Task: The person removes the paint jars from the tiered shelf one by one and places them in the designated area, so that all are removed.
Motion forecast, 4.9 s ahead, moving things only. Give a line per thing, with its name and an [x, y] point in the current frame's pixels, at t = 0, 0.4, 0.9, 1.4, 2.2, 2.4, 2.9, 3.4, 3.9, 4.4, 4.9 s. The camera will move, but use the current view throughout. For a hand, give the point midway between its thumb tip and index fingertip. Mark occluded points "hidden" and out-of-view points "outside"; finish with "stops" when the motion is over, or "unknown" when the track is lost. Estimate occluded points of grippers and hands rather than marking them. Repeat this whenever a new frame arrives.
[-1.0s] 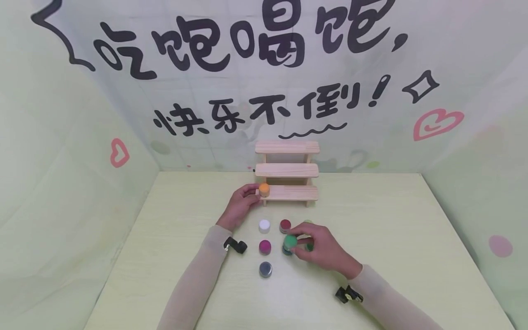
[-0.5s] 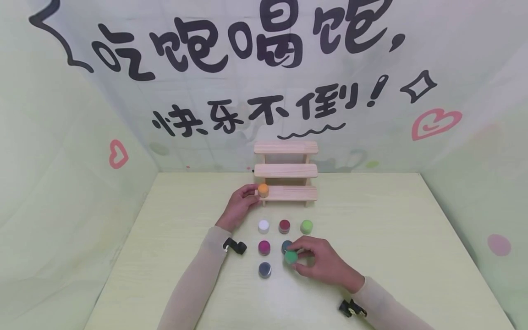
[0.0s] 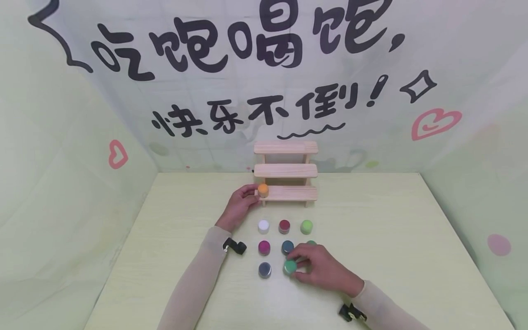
right hand: [292, 271] [291, 273] [290, 270] [288, 260] [283, 231] [280, 222] [275, 202] [271, 189] [262, 189] [262, 192] [266, 192]

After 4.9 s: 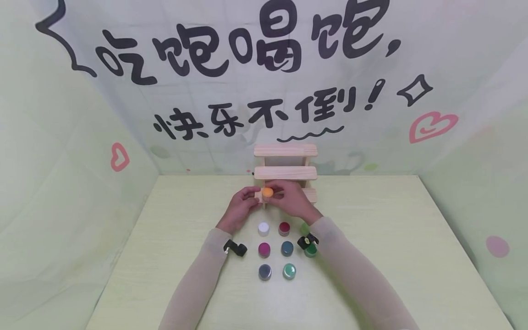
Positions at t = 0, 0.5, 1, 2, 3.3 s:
orange paint jar: [267, 193] [274, 197] [283, 201] [300, 220] [314, 261]
right hand: [266, 194] [274, 198] [280, 202] [298, 223] [315, 264]

